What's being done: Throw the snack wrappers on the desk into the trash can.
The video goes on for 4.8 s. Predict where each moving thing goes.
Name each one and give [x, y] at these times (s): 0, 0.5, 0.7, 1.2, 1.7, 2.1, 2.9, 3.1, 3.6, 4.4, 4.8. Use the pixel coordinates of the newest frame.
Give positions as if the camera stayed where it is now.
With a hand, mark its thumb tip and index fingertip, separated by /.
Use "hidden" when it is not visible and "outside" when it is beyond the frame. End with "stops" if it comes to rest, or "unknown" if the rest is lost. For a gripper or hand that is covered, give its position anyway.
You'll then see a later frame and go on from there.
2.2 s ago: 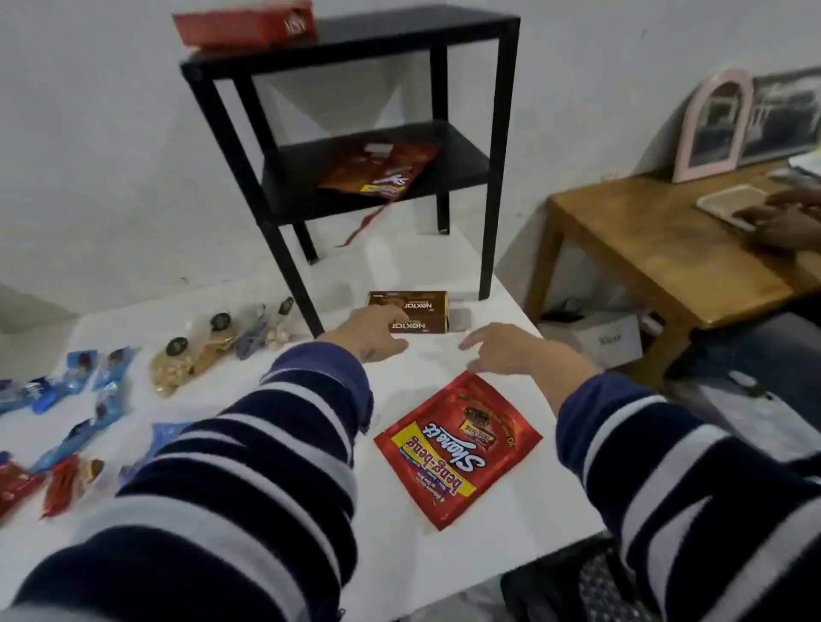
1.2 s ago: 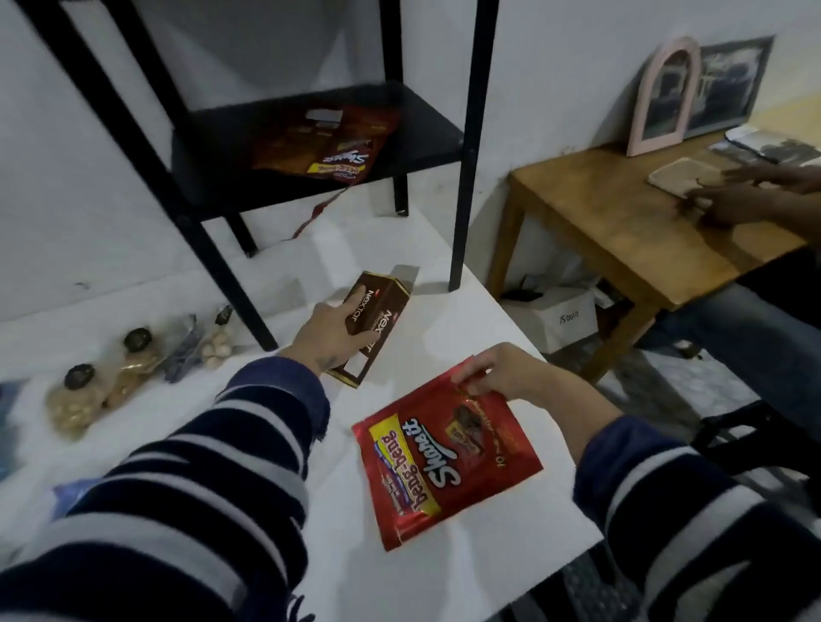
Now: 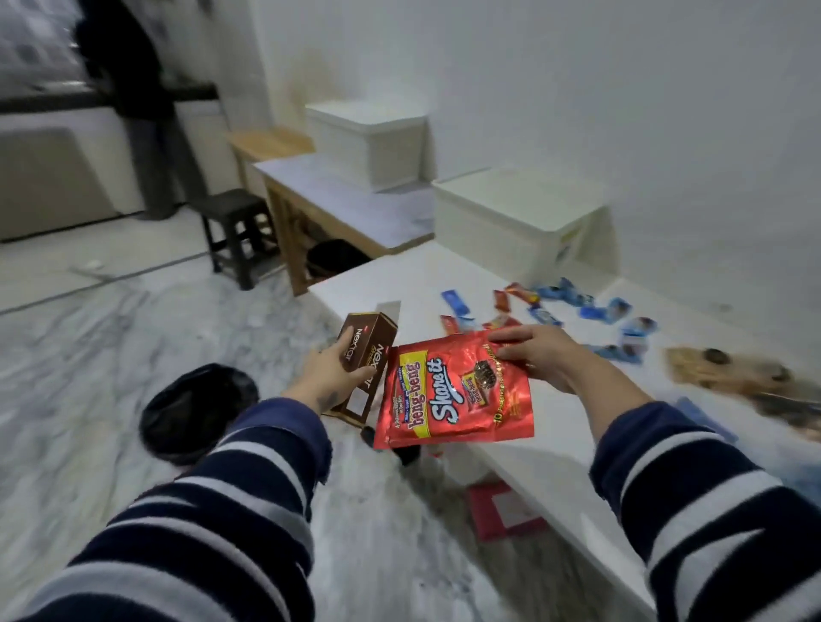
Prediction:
brown Nextar snack box: [361, 365] [179, 377] [159, 378] [176, 402] [175, 393] stops
red Beng-Beng Share It pouch: [454, 389] [267, 347] [239, 353] [227, 395] [224, 424] [224, 424] hidden hidden hidden hidden hidden
left hand: [374, 364]/[348, 321] [192, 370]/[158, 360] [167, 367]/[132, 372] [174, 390]/[158, 404] [179, 391]/[163, 401] [196, 294]/[195, 295] [435, 251]/[451, 246] [540, 309]/[563, 306] outside outside outside
right hand: [498, 357]/[483, 340] [279, 343]/[288, 309] [249, 344]/[259, 316] [216, 380]/[231, 356] [213, 382]/[227, 365] [218, 294]/[233, 291] [468, 265]/[498, 258] [608, 358]/[649, 350] outside outside outside

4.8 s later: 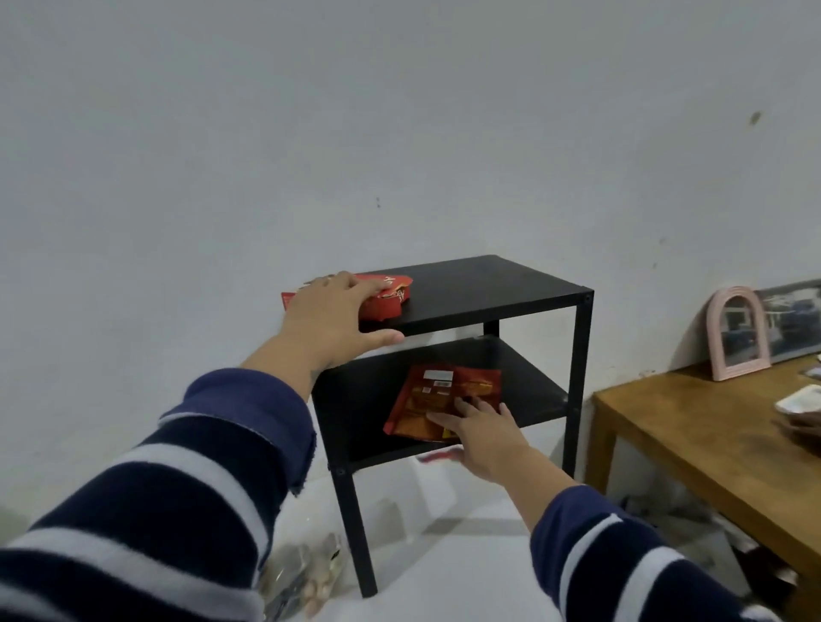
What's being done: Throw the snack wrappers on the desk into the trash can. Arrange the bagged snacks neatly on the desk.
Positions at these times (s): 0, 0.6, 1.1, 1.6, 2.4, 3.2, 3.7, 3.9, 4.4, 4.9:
red and white Astor box: [359, 298] [46, 463] hidden hidden hidden hidden hidden hidden hidden hidden
torn dark red Beng-Beng pouch: [444, 400] [362, 483] outside hidden hidden hidden hidden hidden hidden hidden
left hand: [403, 329]/[387, 273] outside unknown
right hand: [445, 449]/[430, 405] [382, 517]/[347, 409] unknown

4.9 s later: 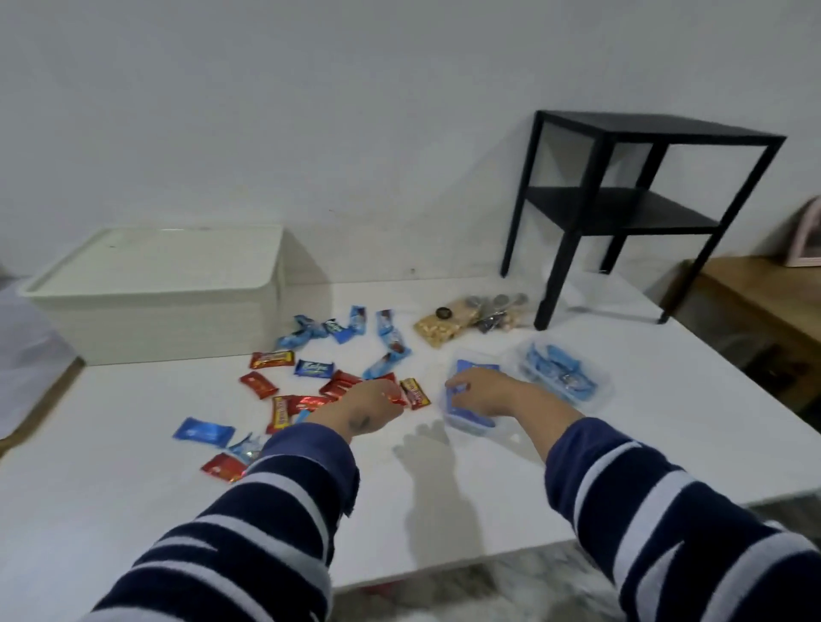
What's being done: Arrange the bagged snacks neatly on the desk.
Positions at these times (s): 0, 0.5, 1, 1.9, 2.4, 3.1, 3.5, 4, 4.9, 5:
clear bag of peanuts: [437, 324] [437, 324] [442, 321] [430, 348] [427, 345] [428, 346] [428, 344] [427, 343] [432, 338] [432, 338]
left hand: [400, 403]/[400, 389] [439, 329]/[434, 315] [455, 330]/[441, 303] [441, 361]/[418, 326] [441, 362]/[415, 326] [440, 361]/[414, 326] [440, 361]/[413, 327] [440, 359]/[413, 327] [426, 305]/[431, 313] [427, 306]/[433, 314]
right hand: [451, 396]/[445, 381] [484, 320]/[480, 316] [480, 300]/[480, 304] [453, 312]/[453, 318] [442, 310]/[448, 312] [432, 306]/[432, 311] [427, 301]/[424, 305] [428, 302]/[433, 309] [438, 305]/[440, 317] [440, 306]/[442, 317]

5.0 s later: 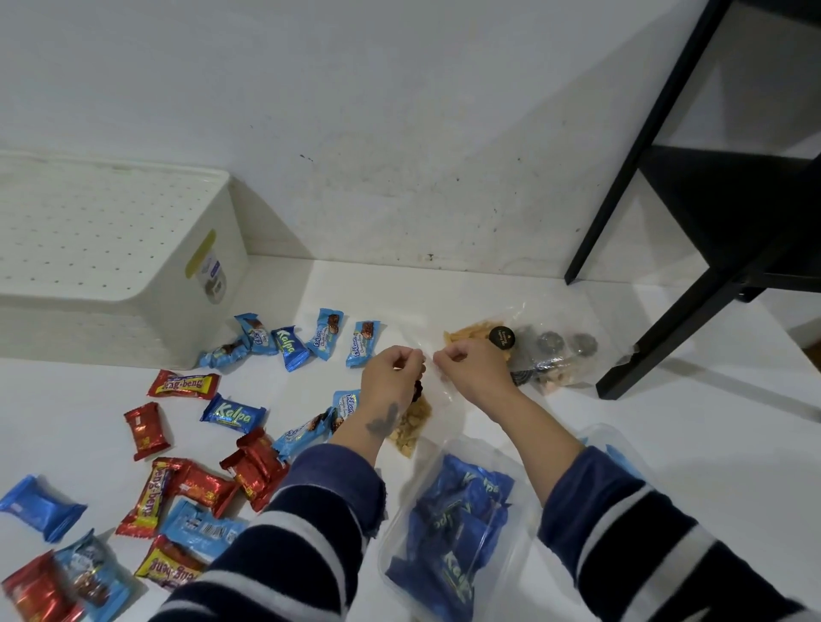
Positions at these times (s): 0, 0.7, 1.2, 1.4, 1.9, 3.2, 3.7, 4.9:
clear bag of peanuts: [412, 408] [391, 392] [378, 332] [344, 277] [314, 258] stops
clear bag of orange snack sticks: [486, 337] [486, 337] [486, 337] [486, 337] [486, 337] [488, 348] [453, 363] [443, 364]
left hand: [417, 350]/[424, 364] [373, 334]/[376, 336] [315, 363]/[304, 332] [316, 370]/[310, 342] [320, 377]/[313, 353] [486, 378]/[474, 319] [453, 400]/[431, 336] [454, 411]/[426, 336]
right hand: [439, 354]/[440, 370] [425, 374]/[409, 352] [397, 323]/[378, 289] [365, 270]/[343, 239] [334, 259]/[323, 228] [550, 349]/[551, 337] [520, 337]/[516, 323] [485, 309]/[484, 316]

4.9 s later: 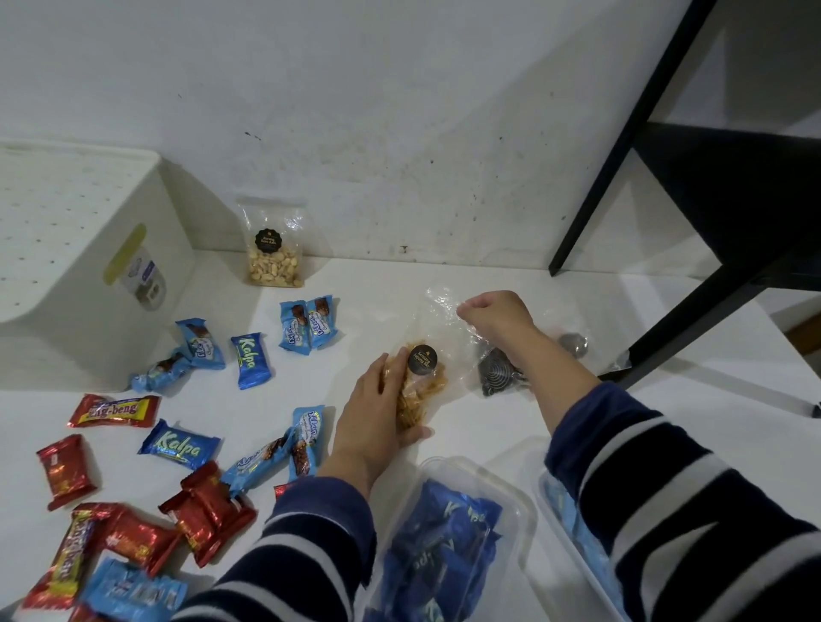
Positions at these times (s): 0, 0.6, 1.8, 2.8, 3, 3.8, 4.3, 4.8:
clear bag of orange snack sticks: [419, 375] [420, 375] [420, 374] [403, 395] [405, 394] [399, 386] [377, 272] [332, 253]
left hand: [433, 427]/[400, 343] [434, 424]/[399, 343] [434, 423]/[397, 343] [425, 299]/[429, 319] [416, 314]/[429, 319] [395, 311]/[406, 321] [304, 355]/[301, 320] [301, 374]/[308, 339]
right hand: [465, 311]/[464, 318] [454, 303]/[451, 302] [438, 285]/[430, 292] [472, 326]/[449, 325] [454, 319]/[448, 327] [417, 388]/[413, 341] [407, 276]/[398, 228] [360, 262]/[354, 218]

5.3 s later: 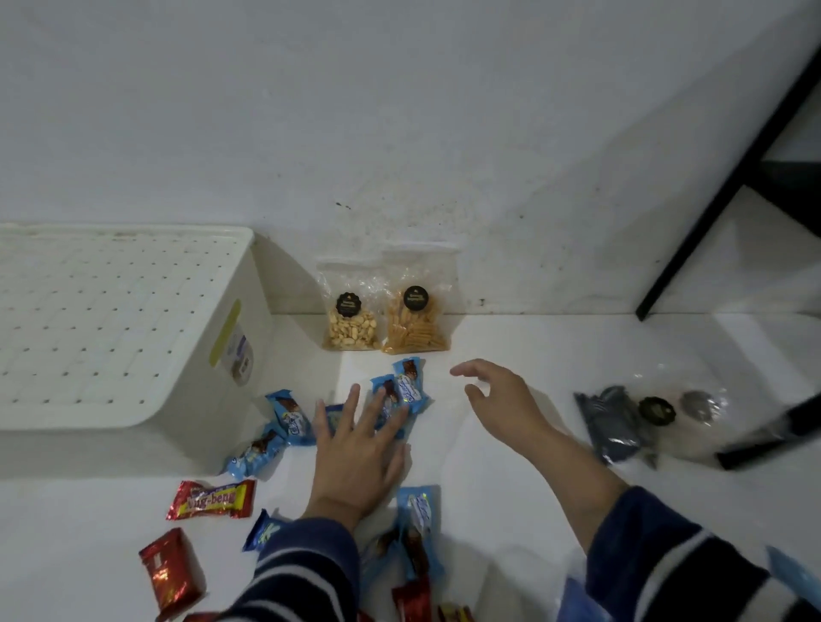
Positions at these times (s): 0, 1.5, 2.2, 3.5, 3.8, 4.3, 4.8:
clear bag of dark snacks: [625, 419] [551, 450] [543, 440] stops
left hand: [398, 452]/[398, 417] [562, 488]/[514, 408] [563, 484]/[508, 412] [563, 481]/[505, 410] [560, 481]/[504, 408] stops
right hand: [472, 386]/[450, 372] [646, 405]/[622, 396] [606, 372]/[594, 369] [555, 351]/[553, 349] [556, 345]/[553, 354] [551, 343]/[548, 356] [606, 370]/[586, 368]

